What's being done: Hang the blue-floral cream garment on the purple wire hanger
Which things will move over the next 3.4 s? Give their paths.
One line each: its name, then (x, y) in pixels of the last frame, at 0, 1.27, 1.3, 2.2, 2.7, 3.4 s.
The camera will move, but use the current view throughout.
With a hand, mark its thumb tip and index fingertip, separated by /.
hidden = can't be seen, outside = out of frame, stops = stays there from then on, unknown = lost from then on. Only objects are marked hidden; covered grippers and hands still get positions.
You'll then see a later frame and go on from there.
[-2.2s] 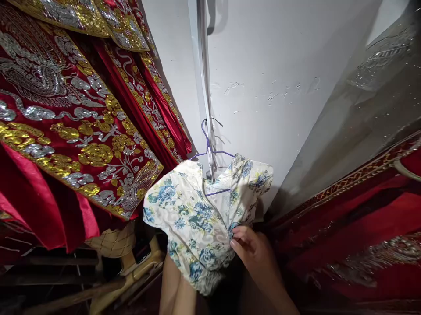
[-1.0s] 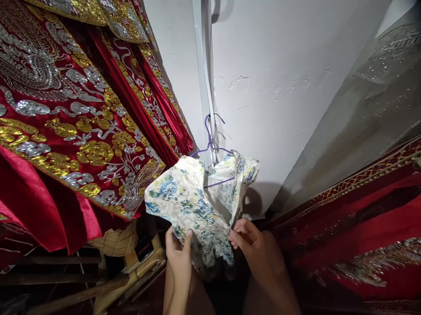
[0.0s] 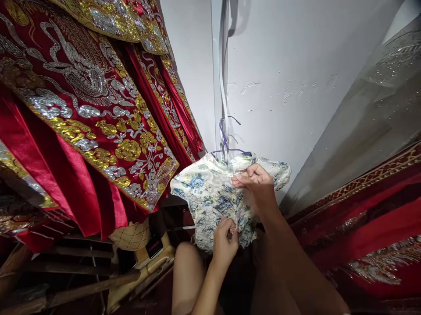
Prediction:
blue-floral cream garment: (220, 197) (232, 192) (230, 193) (233, 225) (249, 253) (225, 221)
purple wire hanger: (226, 153) (218, 162) (218, 162) (226, 156) stops
right hand: (237, 174)/(251, 177) (235, 211)/(242, 213) (236, 213)/(243, 214) unknown

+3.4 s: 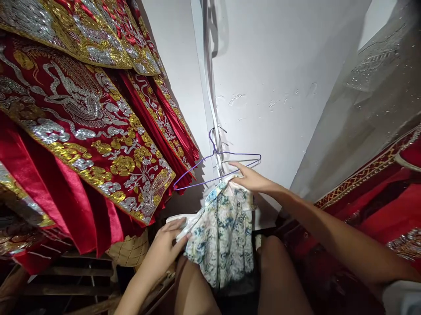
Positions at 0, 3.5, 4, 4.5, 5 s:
blue-floral cream garment: (222, 229) (220, 208) (219, 209) (208, 210) (208, 213)
purple wire hanger: (218, 164) (239, 161) (223, 169) stops
right hand: (231, 181)/(225, 167) (259, 190)/(260, 164) (262, 201)/(261, 189) (230, 225)/(239, 236) (230, 226)/(234, 231)

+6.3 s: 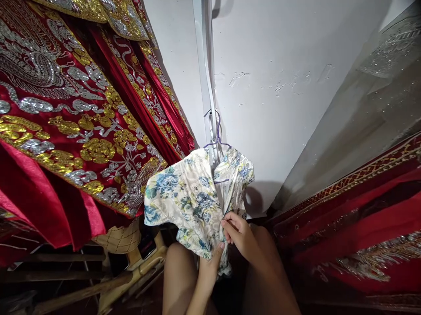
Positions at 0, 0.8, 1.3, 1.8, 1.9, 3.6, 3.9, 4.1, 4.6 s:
blue-floral cream garment: (201, 203) (218, 192) (220, 190) (216, 195) (214, 196) (225, 190) (235, 198) (243, 204) (251, 260)
purple wire hanger: (219, 160) (219, 160) (219, 160) (219, 160) (219, 160) hidden (212, 158) (217, 158) (230, 160)
left hand: (220, 242)/(214, 230) (222, 228)/(222, 222) (228, 220)/(230, 223) (234, 221)/(234, 226) (231, 223)/(232, 227) unknown
right hand: (221, 221)/(226, 229) (222, 226)/(225, 238) (233, 220)/(236, 234) (236, 179)/(237, 185) (233, 167)/(233, 173) (230, 204)/(235, 211) (236, 217)/(240, 227) (246, 211)/(246, 225) unknown

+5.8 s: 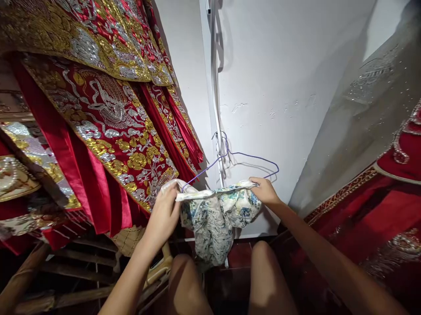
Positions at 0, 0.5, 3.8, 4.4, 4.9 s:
blue-floral cream garment: (216, 217) (227, 217) (216, 219) (215, 217) (219, 212)
purple wire hanger: (230, 169) (230, 169) (227, 175) (216, 170) (216, 170)
left hand: (180, 199)/(183, 198) (189, 176)/(197, 174) unknown
right hand: (251, 189)/(252, 191) (268, 183)/(267, 160) (240, 233)/(237, 230) (228, 229)/(231, 235) (232, 234)/(236, 246)

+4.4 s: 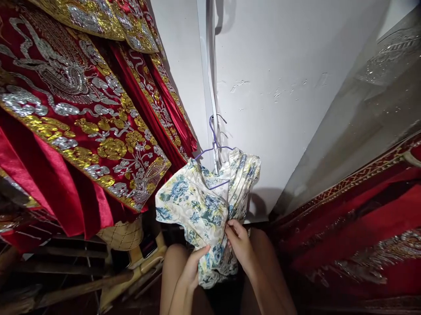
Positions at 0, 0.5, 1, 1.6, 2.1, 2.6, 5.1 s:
blue-floral cream garment: (209, 210) (214, 204) (221, 191) (223, 195) (217, 195) (223, 198) (233, 254)
left hand: (210, 244)/(216, 235) (193, 231)/(189, 230) (231, 232)/(231, 230) (222, 233)/(223, 239) (227, 232)/(227, 239) (217, 173)/(219, 172) unknown
right hand: (223, 223)/(226, 228) (228, 227)/(232, 239) (229, 230)/(232, 242) (221, 225)/(220, 234) (216, 162)/(212, 170) (226, 177)/(222, 185) (236, 208)/(229, 198)

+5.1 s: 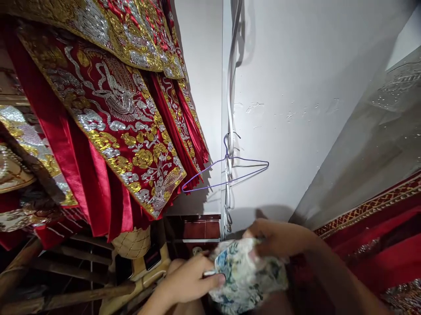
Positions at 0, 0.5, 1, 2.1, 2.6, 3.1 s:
blue-floral cream garment: (249, 273) (222, 235) (230, 224) (246, 225) (239, 217) (237, 216)
right hand: (251, 224)/(244, 212) (245, 192)/(240, 191) (264, 204)/(266, 206) (291, 187)/(281, 181) unknown

